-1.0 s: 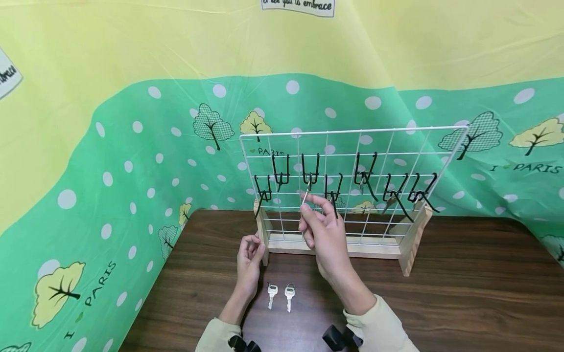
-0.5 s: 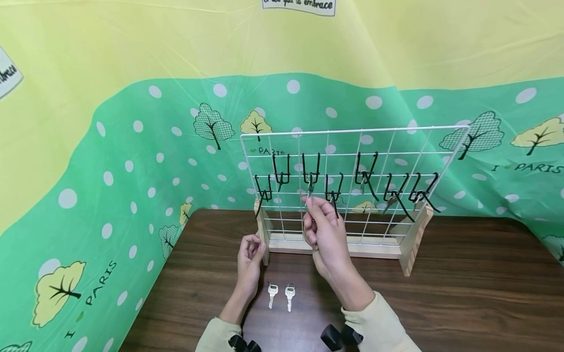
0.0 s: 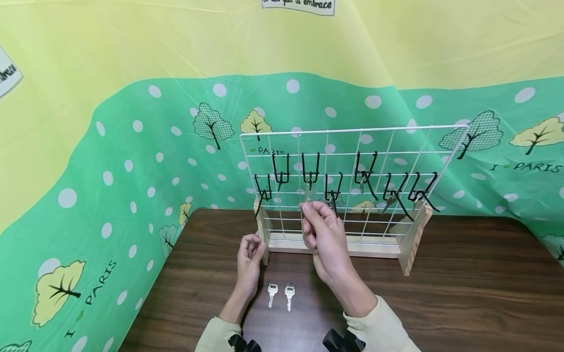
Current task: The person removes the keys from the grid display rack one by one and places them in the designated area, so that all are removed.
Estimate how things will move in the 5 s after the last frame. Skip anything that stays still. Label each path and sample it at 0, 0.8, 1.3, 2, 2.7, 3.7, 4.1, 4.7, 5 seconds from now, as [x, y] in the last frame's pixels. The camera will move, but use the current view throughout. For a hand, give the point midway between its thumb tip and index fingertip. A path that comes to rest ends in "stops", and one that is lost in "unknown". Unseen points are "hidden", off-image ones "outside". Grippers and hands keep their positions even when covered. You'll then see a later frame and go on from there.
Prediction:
silver key: [308, 197] [306, 203] [303, 204] [303, 208] [305, 225] [310, 250] [312, 254] [314, 265] [312, 271]
right hand: [311, 207] [308, 218] [306, 220] [306, 226] [307, 240] [317, 259] [318, 264] [319, 266] [318, 269]

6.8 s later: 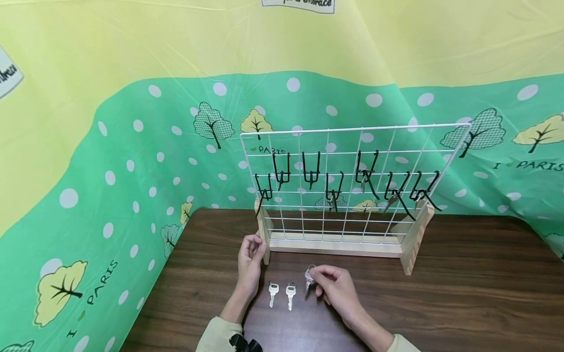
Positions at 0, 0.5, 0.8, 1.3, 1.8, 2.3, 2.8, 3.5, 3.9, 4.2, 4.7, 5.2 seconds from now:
silver key: [308, 281] [310, 283] [311, 287] [311, 290] [312, 290] [311, 294] stops
right hand: [317, 276] [318, 277] [318, 281] [320, 284] [321, 283] [321, 288] [318, 290] [317, 287] [319, 282] [321, 277] [325, 265] [329, 246]

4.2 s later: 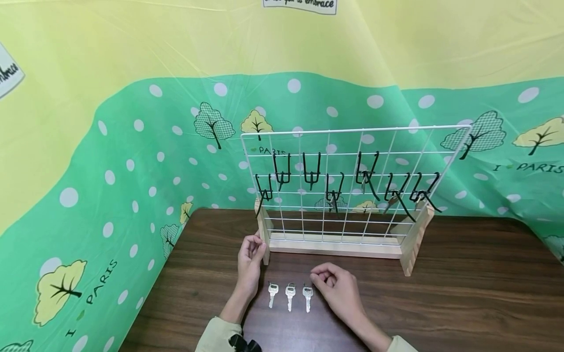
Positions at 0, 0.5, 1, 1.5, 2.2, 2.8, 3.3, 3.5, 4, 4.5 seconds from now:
right hand: [321, 278] [324, 266] [329, 247] [337, 221] [339, 205] [343, 201] [345, 202] [343, 203] stops

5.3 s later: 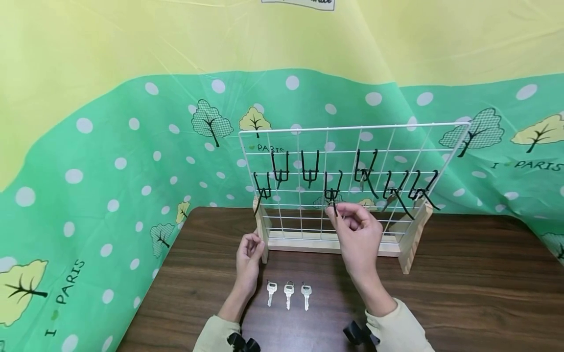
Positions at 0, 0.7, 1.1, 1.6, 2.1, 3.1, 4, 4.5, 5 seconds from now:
silver key: [333, 208] [334, 213] [334, 214] [335, 217] [336, 219] [339, 232] [339, 250] [336, 263] [329, 274]
right hand: [341, 210] [342, 215] [343, 216] [344, 219] [346, 221] [352, 232] [350, 243] [348, 255] [340, 268]

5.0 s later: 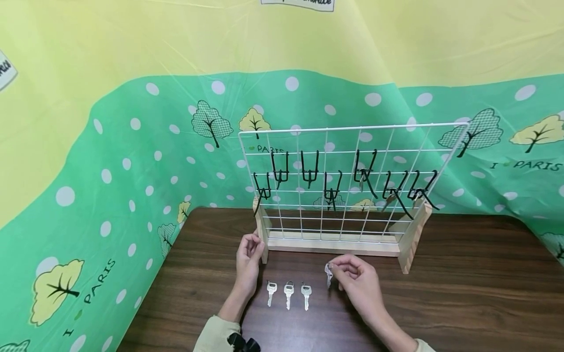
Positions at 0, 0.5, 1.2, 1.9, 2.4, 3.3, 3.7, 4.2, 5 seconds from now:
silver key: [329, 274] [324, 283] [320, 291] [321, 293] stops
right hand: [339, 268] [335, 276] [331, 286] [334, 288] [334, 289] [334, 289] [335, 288] [336, 284] [344, 258]

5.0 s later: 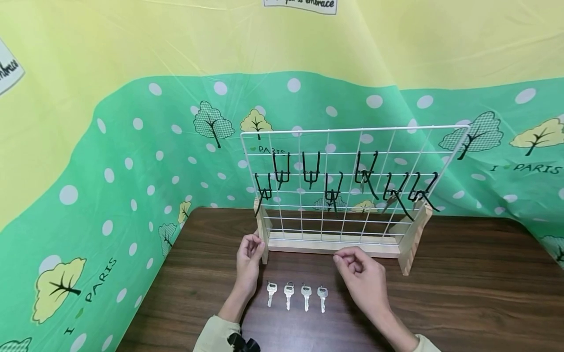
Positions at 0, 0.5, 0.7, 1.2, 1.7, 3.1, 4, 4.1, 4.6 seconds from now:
right hand: [344, 259] [351, 244] [353, 238] [360, 219] [365, 203] [373, 182] [375, 187] [374, 188] [379, 188]

